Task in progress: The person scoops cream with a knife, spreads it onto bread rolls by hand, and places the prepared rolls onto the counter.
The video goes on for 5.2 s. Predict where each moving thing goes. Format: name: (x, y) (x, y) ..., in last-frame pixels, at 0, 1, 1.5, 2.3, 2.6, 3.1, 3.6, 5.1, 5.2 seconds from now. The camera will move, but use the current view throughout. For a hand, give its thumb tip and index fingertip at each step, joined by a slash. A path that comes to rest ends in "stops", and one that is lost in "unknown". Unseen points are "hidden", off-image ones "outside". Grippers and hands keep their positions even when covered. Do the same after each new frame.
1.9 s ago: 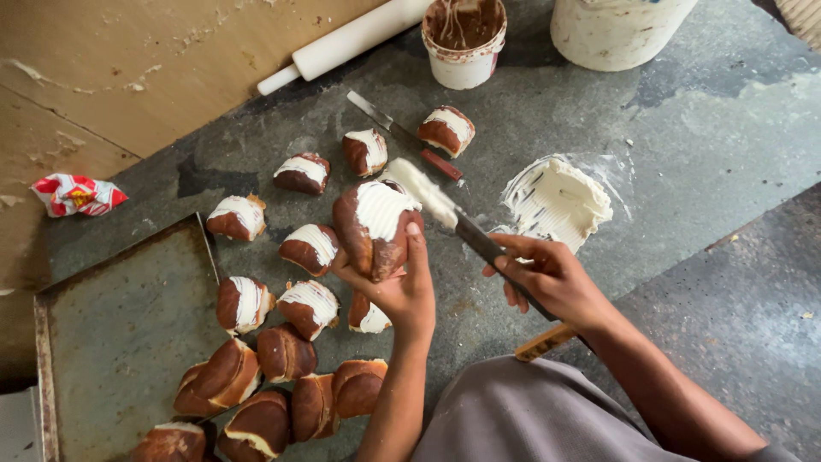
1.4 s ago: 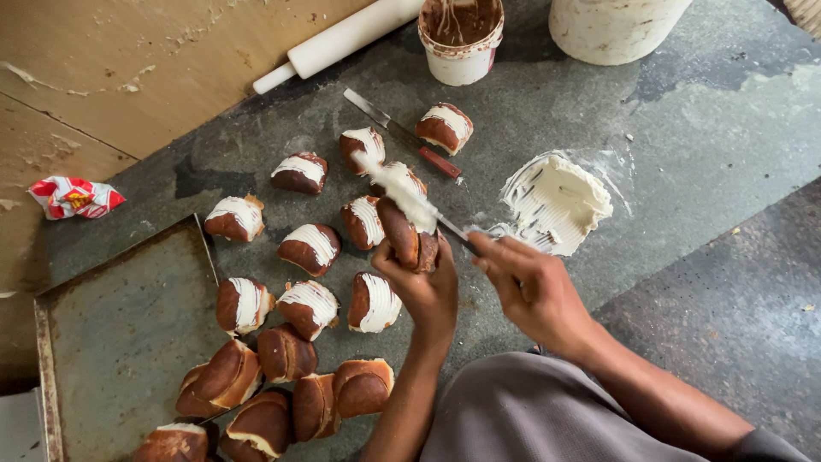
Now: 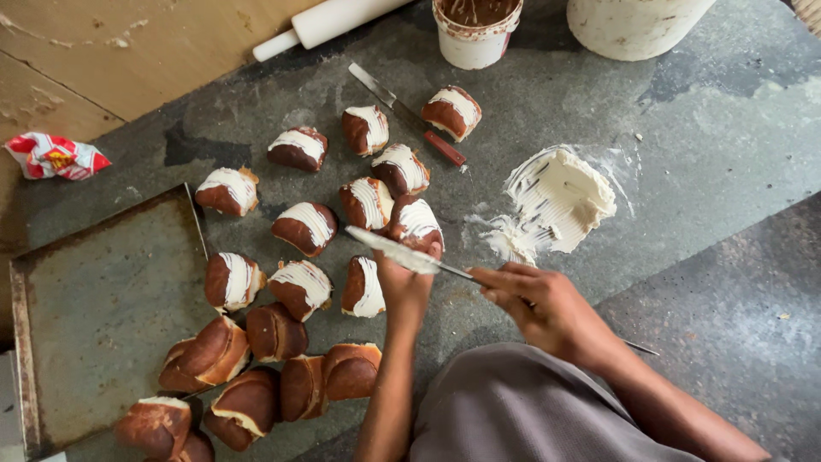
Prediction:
long serrated knife: (468, 276) (534, 239) (492, 257) (430, 287) (403, 287) (407, 284) (444, 271) (442, 251) (446, 252)
brown bread roll: (416, 226) (419, 245) stops
brown bread roll: (351, 371) (351, 371) (349, 371) (351, 322) (339, 285) (349, 266) (275, 234) (303, 233) (303, 236)
left hand: (435, 244)/(405, 226) (407, 234)/(378, 228) (352, 374)/(319, 332) (345, 351)/(320, 315) (298, 301)/(321, 270) (296, 274)/(324, 230) (254, 258)/(259, 227) (314, 248)/(293, 230) (321, 252)/(288, 232)
right hand: (494, 296)/(470, 272) (547, 274)/(538, 245) (505, 277)/(494, 249) (463, 313)/(447, 284) (431, 319)/(415, 285) (433, 322)/(415, 289) (470, 307)/(456, 274) (462, 278)/(450, 239) (465, 273)/(457, 240)

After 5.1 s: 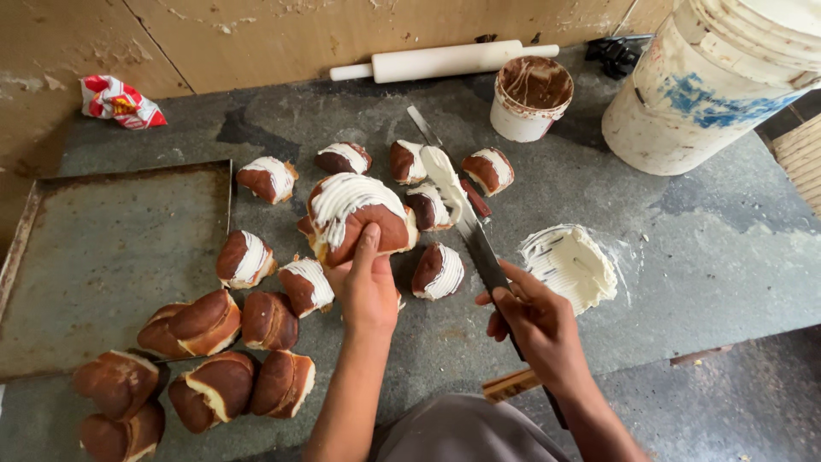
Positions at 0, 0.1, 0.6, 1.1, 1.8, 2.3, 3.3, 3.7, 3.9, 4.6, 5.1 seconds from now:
long serrated knife: (488, 267) (488, 271) (473, 266) (466, 267) (506, 280) (511, 281) (560, 259) (634, 323) (612, 331) (483, 276) (488, 297)
brown bread roll: (359, 218) (365, 219) (404, 234) (405, 243) (372, 277) (377, 366) stops
brown bread roll: (282, 384) (282, 384) (282, 384) (282, 384) (282, 384) (282, 384) (296, 368) (267, 308) (316, 283) (428, 251) (348, 212)
left hand: (370, 232)/(351, 213) (380, 237)/(352, 211) (429, 253)/(374, 232) (437, 259)/(384, 245) (380, 290)/(358, 262) (385, 369)/(373, 345) (311, 380)/(277, 362) (267, 312)/(255, 296) (296, 275)/(305, 264) (409, 248)/(427, 233) (332, 225)/(341, 198)
right hand: (501, 295)/(496, 259) (503, 293)/(498, 264) (492, 294)/(482, 261) (491, 307)/(480, 269) (519, 335)/(509, 298) (516, 313)/(512, 283) (573, 289)/(578, 263) (622, 318)/(627, 293) (610, 341)/(611, 320) (488, 310)/(487, 277) (501, 333)/(493, 300)

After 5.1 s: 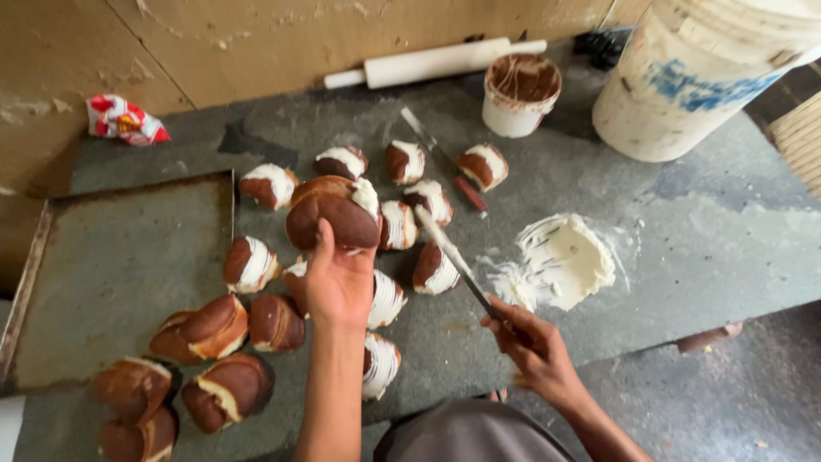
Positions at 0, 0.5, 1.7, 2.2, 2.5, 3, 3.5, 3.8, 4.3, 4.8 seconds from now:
long serrated knife: (477, 293) (473, 285) (517, 262) (472, 277) (449, 293) (488, 282) (473, 272) (454, 282) (419, 338) (467, 261)
brown bread roll: (333, 214) (399, 234) (381, 244) (382, 257) (384, 250) (357, 232) (398, 235) (395, 239) (356, 257) (305, 382)
left hand: (318, 227)/(327, 201) (430, 249)/(374, 226) (364, 253)/(377, 234) (353, 252)/(374, 237) (355, 251)/(378, 238) (361, 244)/(351, 223) (431, 256)/(381, 229) (427, 258)/(380, 234) (383, 279)/(368, 270) (294, 382)/(278, 361)
right hand: (492, 328)/(483, 296) (481, 295)/(465, 265) (528, 300)/(526, 265) (495, 312)/(482, 281) (469, 321)/(453, 294) (503, 310)/(495, 280) (484, 301)/(479, 271) (475, 316)/(463, 284) (450, 355)/(428, 325) (486, 293)/(482, 267)

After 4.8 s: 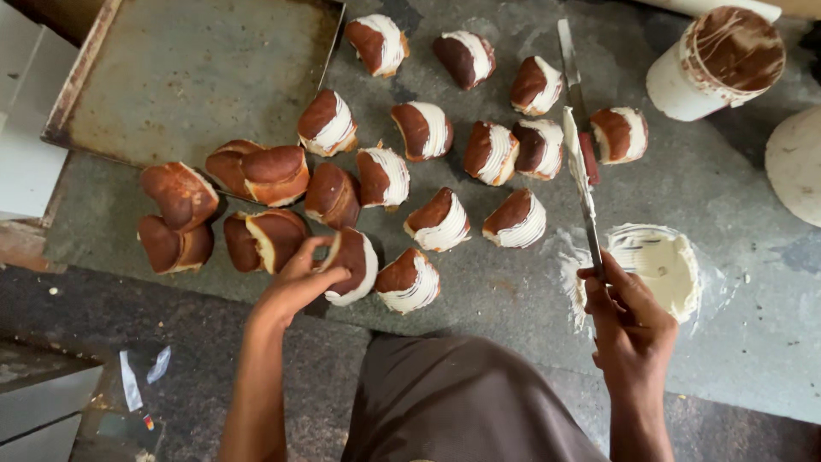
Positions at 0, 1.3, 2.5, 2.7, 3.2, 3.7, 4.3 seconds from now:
long serrated knife: (593, 241) (721, 338) (617, 247) (599, 258) (626, 241) (604, 270) (650, 258)
brown bread roll: (332, 195) (347, 187) (551, 144) (526, 116) (605, 183) (578, 171) (579, 178)
left hand: (346, 265)/(334, 237) (357, 181)/(330, 163) (529, 137)/(566, 125) (502, 117)/(530, 96) (612, 210)/(594, 148) (587, 202)/(546, 144) (596, 206)/(563, 148)
right hand: (597, 285)/(606, 255) (715, 337)/(730, 315) (606, 285)/(627, 256) (599, 308)/(615, 278) (627, 273)/(622, 238) (604, 313)/(619, 274) (634, 283)/(658, 251)

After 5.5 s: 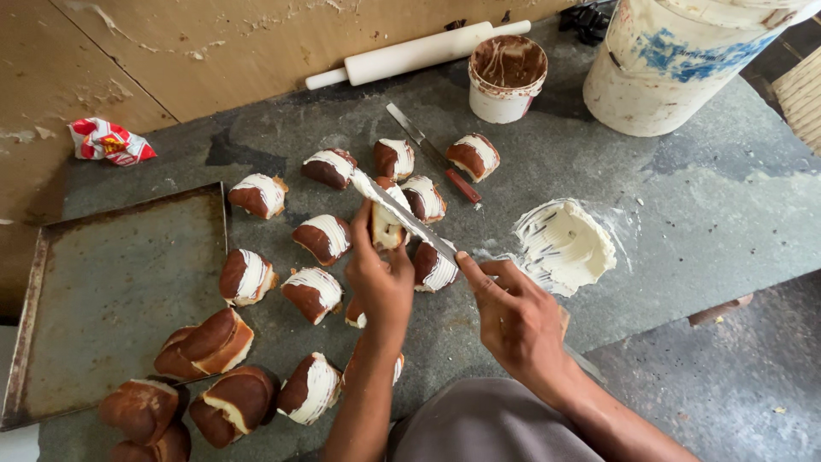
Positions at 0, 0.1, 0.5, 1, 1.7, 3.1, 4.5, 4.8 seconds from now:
long serrated knife: (454, 257) (458, 261) (458, 299) (496, 269) (495, 300) (529, 280) (474, 318) (475, 330)
brown bread roll: (389, 216) (389, 218) (390, 236) (419, 316) (412, 333) (442, 304) (432, 296) (433, 280)
left hand: (398, 236)/(367, 199) (390, 243)/(369, 205) (385, 255)/(374, 222) (394, 297)/(415, 270) (403, 297)/(425, 288) (434, 306)/(445, 283) (417, 301)/(427, 272) (412, 279)/(422, 261)
right hand: (481, 286)/(460, 254) (489, 290)/(464, 258) (481, 317)/(462, 289) (524, 290)/(504, 275) (531, 317)/(510, 305) (564, 307)/(547, 280) (506, 348)/(475, 314) (503, 356)/(472, 324)

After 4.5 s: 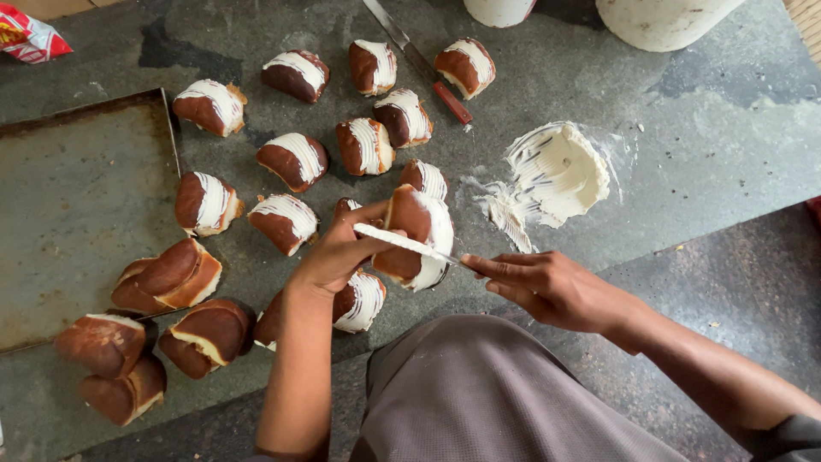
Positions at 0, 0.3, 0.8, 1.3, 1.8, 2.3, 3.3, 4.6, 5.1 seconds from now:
long serrated knife: (462, 263) (463, 275) (477, 220) (505, 259) (510, 196) (477, 179) (491, 197) (582, 208) (589, 222)
brown bread roll: (414, 236) (415, 217) (420, 210) (389, 159) (388, 139) (403, 154) (281, 232) (241, 244) (241, 244)
brown bread roll: (181, 272) (181, 272) (181, 272) (181, 272) (181, 272) (181, 272) (181, 272) (165, 227) (364, 181)
left hand: (399, 242)/(409, 208) (393, 216)/(403, 195) (396, 205)/(415, 194) (357, 169)/(371, 146) (414, 168)/(348, 144) (437, 177)/(389, 178) (273, 237)/(252, 226) (180, 235)/(152, 235) (330, 185)/(348, 171)
right hand: (495, 294)/(463, 259) (490, 302)/(459, 269) (480, 250)/(479, 209) (506, 288)/(501, 244) (508, 220)/(514, 165) (485, 211)/(482, 162) (511, 232)/(501, 194) (569, 217)/(575, 189) (596, 246)/(592, 221)

